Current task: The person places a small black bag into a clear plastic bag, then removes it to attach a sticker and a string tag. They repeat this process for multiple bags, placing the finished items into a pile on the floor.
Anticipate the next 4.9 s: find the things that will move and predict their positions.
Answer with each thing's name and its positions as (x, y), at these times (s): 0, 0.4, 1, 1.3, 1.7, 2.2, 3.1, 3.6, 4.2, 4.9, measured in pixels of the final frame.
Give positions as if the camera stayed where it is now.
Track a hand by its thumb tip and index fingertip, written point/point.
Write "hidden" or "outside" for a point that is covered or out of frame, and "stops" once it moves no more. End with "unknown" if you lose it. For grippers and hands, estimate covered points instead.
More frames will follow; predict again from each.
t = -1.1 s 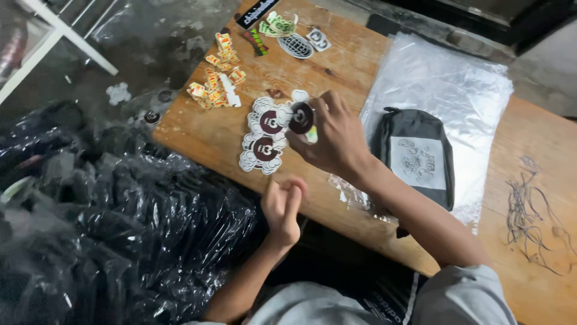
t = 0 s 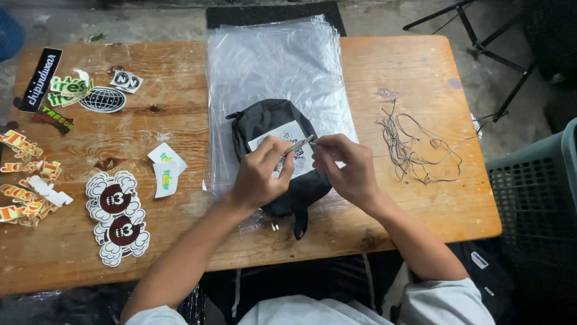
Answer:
small black bag with white printed patch: (279, 158) (279, 158) (279, 158) (279, 158) (279, 158) (288, 145) (292, 128) stops
maroon and white cartoon hang tag: (297, 157) (300, 162) (301, 162) (299, 163) (302, 164) (313, 163) (324, 159) (318, 161) (303, 162) (310, 162)
thin black tag string: (307, 142) (314, 146) (312, 144) (310, 151) (328, 147) hidden hidden hidden (306, 184) (310, 155)
left hand: (293, 151)/(296, 147) (302, 157)/(303, 153) (298, 156)/(302, 153) (297, 157)/(303, 156) (304, 172)/(301, 166) (259, 130)/(243, 128) (294, 176)/(303, 170) (292, 177)/(295, 184) (292, 155)/(291, 163) (294, 160)/(297, 155)
right hand: (318, 149)/(315, 144) (314, 152)/(313, 154) (313, 151)/(311, 148) (317, 152)/(309, 149) (336, 135)/(333, 130) (332, 138)/(330, 134) (313, 185)/(314, 171) (302, 181)/(310, 168) (317, 175)/(313, 169) (328, 144)/(320, 144)

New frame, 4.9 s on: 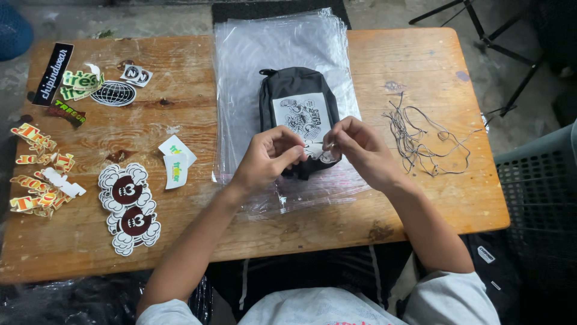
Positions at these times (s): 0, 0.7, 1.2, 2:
thin black tag string: (319, 144) (310, 133) (305, 139) (302, 143)
right hand: (337, 134)/(329, 134) (324, 113)/(309, 116) (307, 139)/(303, 136) (307, 145)/(304, 145)

